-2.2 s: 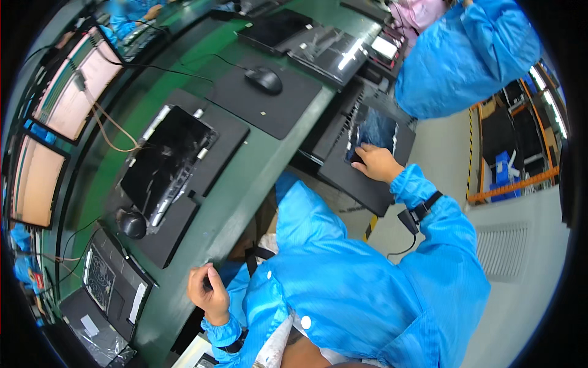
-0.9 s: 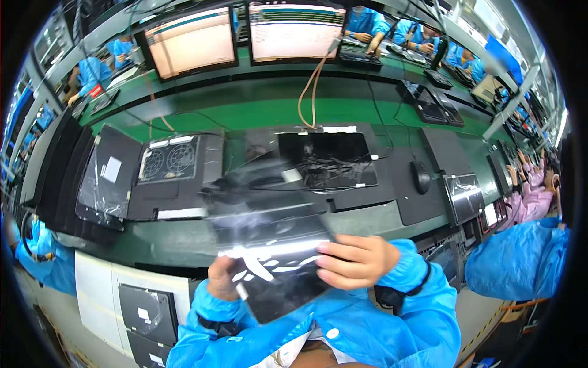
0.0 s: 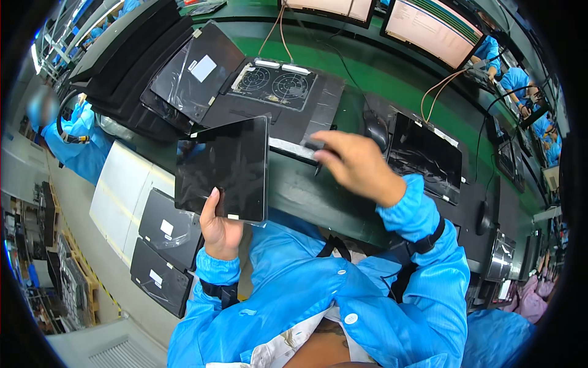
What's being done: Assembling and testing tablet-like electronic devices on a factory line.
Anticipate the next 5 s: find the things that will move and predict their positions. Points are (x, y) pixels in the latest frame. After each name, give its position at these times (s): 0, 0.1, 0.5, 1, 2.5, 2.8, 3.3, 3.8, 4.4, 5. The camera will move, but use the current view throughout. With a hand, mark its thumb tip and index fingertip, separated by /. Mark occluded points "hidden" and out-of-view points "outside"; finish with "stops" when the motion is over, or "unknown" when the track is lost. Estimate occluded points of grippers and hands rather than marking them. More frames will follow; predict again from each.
film-wrapped black tablet: (223, 169) (228, 165) (237, 167) (268, 119) (298, 95) stops
film-wrapped black tablet: (425, 156) (425, 156) (425, 156) (425, 156) (425, 156) (425, 156) (425, 156) (421, 159) (234, 63) (177, 59)
black cable with white plug: (476, 165) (476, 165) (476, 165) (476, 165) (476, 165) (476, 165) (475, 159) (475, 152) (459, 177) (438, 204)
black cable with dark plug: (345, 78) (344, 76) (331, 114) (349, 96) stops
left hand: (213, 191)/(222, 174) (215, 187)/(226, 170) (222, 187)/(237, 170) (270, 131)/(276, 126) (238, 133)/(233, 117) (293, 170)/(296, 163) (338, 189)/(346, 177) (423, 204)/(430, 169) (245, 120)/(241, 110) (175, 67)/(155, 71)
right hand: (320, 157)/(319, 144) (306, 173)/(303, 157) (303, 181)/(302, 164) (313, 164)/(313, 137) (477, 192)/(489, 185) (482, 254)/(498, 256) (481, 170)/(482, 169) (459, 188)/(461, 180) (458, 211)/(471, 185) (467, 206)/(484, 198)

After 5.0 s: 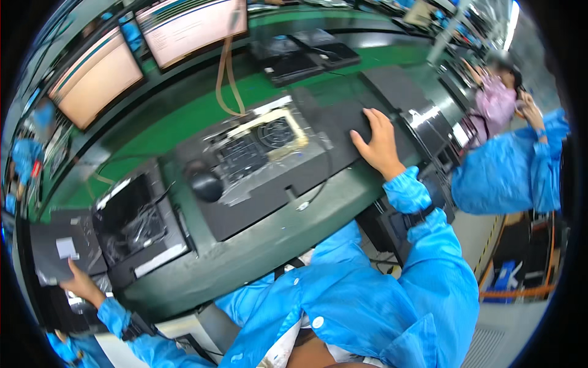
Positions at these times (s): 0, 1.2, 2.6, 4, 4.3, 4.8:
film-wrapped black tablet: (326, 46) (326, 46) (416, 73) (494, 174) (489, 158) (495, 169)
film-wrapped black tablet: (285, 57) (285, 57) (361, 41) (416, 88) stops
notched black foam pad: (308, 60) (308, 60) (384, 68) (462, 155) (460, 135) (474, 127)
black wired mouse: (369, 138) (381, 132) stops
left hand: (67, 257)/(61, 269) (231, 247)/(230, 244) (228, 246)/(227, 243) (236, 249)/(235, 245) stops
right hand: (354, 134)/(365, 111) (366, 93)/(373, 81) (428, 90)/(424, 91) (499, 189)/(494, 184) (490, 174)/(486, 171) (490, 195)/(487, 193)

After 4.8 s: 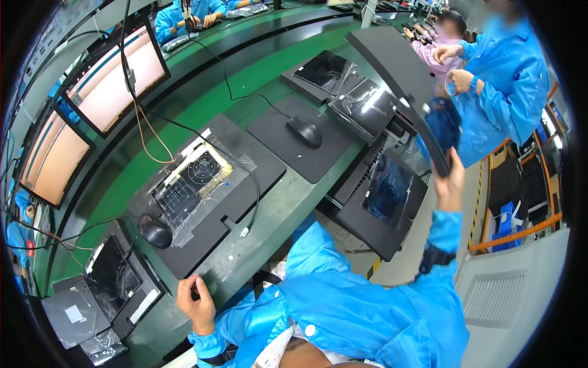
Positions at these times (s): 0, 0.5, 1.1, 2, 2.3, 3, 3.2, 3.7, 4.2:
film-wrapped black tablet: (443, 124) (371, 97) (212, 223) (163, 303) (173, 298) (171, 286) (166, 273) (204, 190) (199, 189)
notched black foam pad: (409, 87) (342, 88) (335, 105) stops
black cable with white plug: (255, 182) (255, 182) (255, 182) (226, 212) (247, 210) (250, 183) (246, 112) stops
left hand: (197, 279)/(196, 277) (197, 279)/(195, 277) (225, 275)/(225, 241) (178, 326)/(173, 312) (183, 322)/(174, 304) (194, 308)/(176, 290) (194, 285)/(181, 266) (195, 242)/(199, 227) (191, 247)/(180, 229)
right hand: (452, 150)/(448, 149) (382, 115)/(383, 128) (281, 186)/(268, 181) (208, 286)/(200, 277) (223, 288)/(215, 282) (228, 264)/(231, 257) (234, 240)/(235, 222) (260, 146)/(250, 150) (250, 185)/(246, 150)

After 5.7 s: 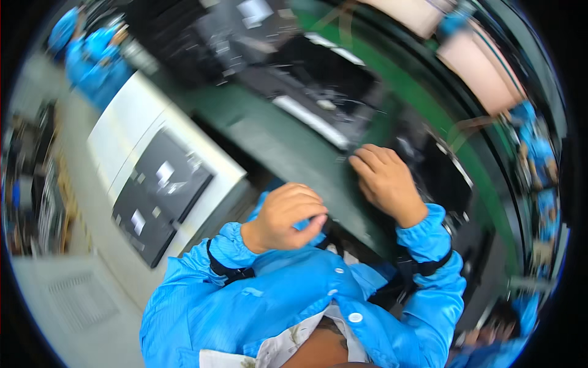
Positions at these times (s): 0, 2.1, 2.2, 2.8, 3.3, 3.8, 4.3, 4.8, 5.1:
film-wrapped black tablet: (253, 17) (253, 17) (253, 17) (253, 17) (253, 17) (253, 17) (253, 17) (245, 39) (246, 39)
film-wrapped black tablet: (224, 47) (224, 47) (224, 47) (224, 47) (224, 47) (224, 47) (224, 47) (224, 47) (227, 82)
notched black foam pad: outside outside outside outside outside (103, 4) (200, 248) (191, 239) (191, 239)
black pen: hidden (150, 226) (150, 226) (266, 221) (368, 254) (397, 256) (337, 153) (286, 32) (286, 25)
foam pad with two labelled tablets: (158, 195) (158, 195) (158, 195) (150, 197) (124, 183) stops
left hand: (320, 215)/(324, 207) (181, 241)/(167, 236) (181, 241)/(167, 236) (171, 230)/(156, 222) (123, 122)/(87, 120) (110, 80)/(104, 32) (257, 224)/(244, 209) (244, 118)/(226, 104) (251, 99)/(228, 95)
right hand: (364, 177)/(358, 160) (147, 235)/(144, 230) (147, 235)/(144, 230) (248, 225)/(239, 216) (352, 249)/(349, 240) (378, 248)/(378, 239) (315, 156)/(315, 136) (262, 35)/(282, 19) (265, 29)/(276, 20)

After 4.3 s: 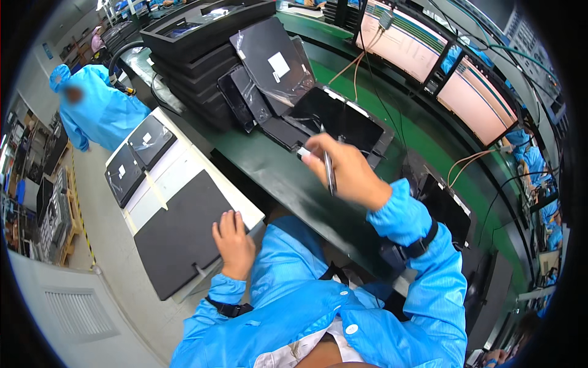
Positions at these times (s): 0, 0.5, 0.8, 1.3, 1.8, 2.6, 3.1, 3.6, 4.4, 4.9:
film-wrapped black tablet: (274, 64) (277, 70) (280, 71) (307, 45) (223, 208) (170, 116) stops
film-wrapped black tablet: (253, 95) (253, 95) (256, 99) (238, 103) (167, 250) (133, 145) stops
notched black foam pad: (492, 299) (492, 299) (492, 299) (492, 299) (492, 299) (492, 299) (492, 299) (492, 299) (492, 299) (471, 331)
notched black foam pad: (184, 235) (178, 224) stops
black pen: (328, 166) (309, 69) (309, 61) (339, 63) (232, 195) (228, 218) (176, 256) (178, 254) (354, 285) (314, 254)
left hand: (244, 232)/(236, 213) (258, 129)/(247, 116) (269, 117)/(251, 110) (208, 140)/(197, 135) (184, 277)/(178, 270) (223, 263)/(206, 240) (224, 260)/(219, 242) (227, 258)/(222, 240) (158, 161)/(156, 146) (260, 173)/(265, 175)
right hand: (307, 161)/(311, 145) (291, 68)/(311, 59) (294, 64)/(305, 59) (320, 40)/(313, 46) (228, 189)/(234, 187) (224, 219)/(226, 221) (180, 261)/(177, 257) (179, 258)/(176, 253) (335, 268)/(346, 257) outside

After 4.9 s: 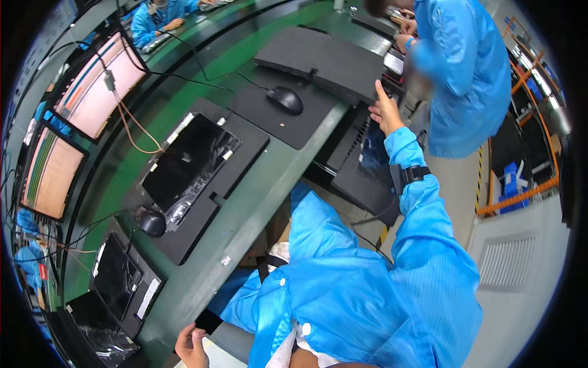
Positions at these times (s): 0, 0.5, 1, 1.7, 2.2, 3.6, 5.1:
film-wrapped black tablet: (117, 276) (117, 276) (117, 276) (115, 282) (120, 325) (196, 332) outside
notched black foam pad: (322, 63) (164, 203) outside outside stops
black pen: (228, 311) (215, 334) (206, 351) (170, 275) (170, 275) (207, 290) (201, 272)
black cable with dark plug: hidden hidden hidden (113, 217) (120, 242) stops
left hand: (189, 333)/(189, 327) outside (263, 367)/outside (158, 286)/(124, 281) (136, 343)/(117, 332) (215, 328)/(203, 321) (217, 336)/(205, 337)
right hand: (376, 85)/(377, 94) (313, 172)/(291, 157) (213, 341)/(201, 341) (136, 250)/(135, 242) (138, 289)/(112, 280) (199, 306)/(195, 304) (214, 266)/(201, 254)

